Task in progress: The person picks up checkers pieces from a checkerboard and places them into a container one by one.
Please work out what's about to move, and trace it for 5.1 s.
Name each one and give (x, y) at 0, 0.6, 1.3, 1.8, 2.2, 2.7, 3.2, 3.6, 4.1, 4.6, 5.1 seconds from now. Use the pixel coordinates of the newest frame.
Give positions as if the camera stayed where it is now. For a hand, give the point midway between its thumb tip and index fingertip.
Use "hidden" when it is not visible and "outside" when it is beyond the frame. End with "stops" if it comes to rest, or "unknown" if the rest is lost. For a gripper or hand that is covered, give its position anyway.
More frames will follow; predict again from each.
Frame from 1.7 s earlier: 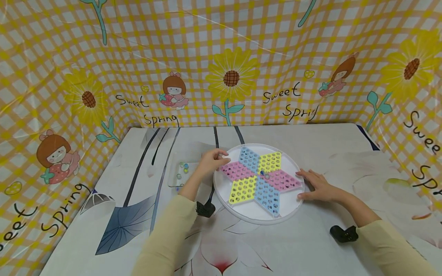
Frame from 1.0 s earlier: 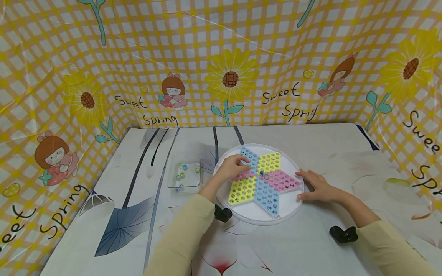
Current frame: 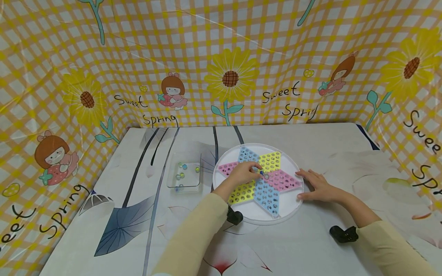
dark blue glass marble: (262, 173) (262, 174) (261, 173) (257, 169) (251, 166) (240, 161) (225, 157) (213, 155) (200, 154) (188, 156) (184, 158)
left hand: (273, 172) (274, 175) (272, 175) (269, 170) (263, 167) (253, 162) (238, 158) (226, 155) (213, 154) (202, 157) (199, 158)

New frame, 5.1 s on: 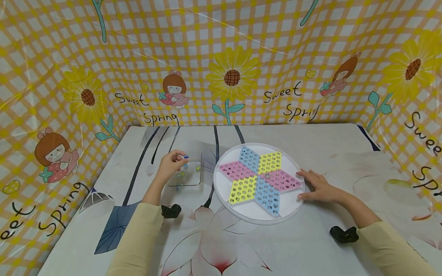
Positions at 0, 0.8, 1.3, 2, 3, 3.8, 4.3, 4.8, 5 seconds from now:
left hand: (200, 157) (207, 154) (226, 152) (253, 158) (278, 171) (279, 175) stops

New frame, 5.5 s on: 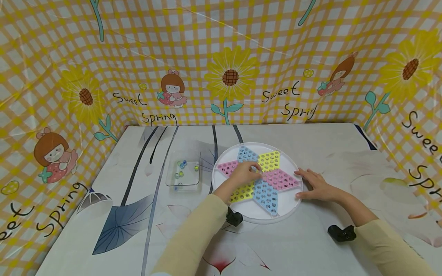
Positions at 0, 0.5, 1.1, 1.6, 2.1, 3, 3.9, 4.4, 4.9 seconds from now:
clear greenish glass marble: (261, 172) (255, 167) (242, 161) (229, 157) (220, 154) (204, 151) (190, 155) (187, 157) (189, 165)
left hand: (273, 173) (267, 168) (254, 162) (243, 157) (234, 154) (218, 151) (205, 155) (201, 158) (199, 159)

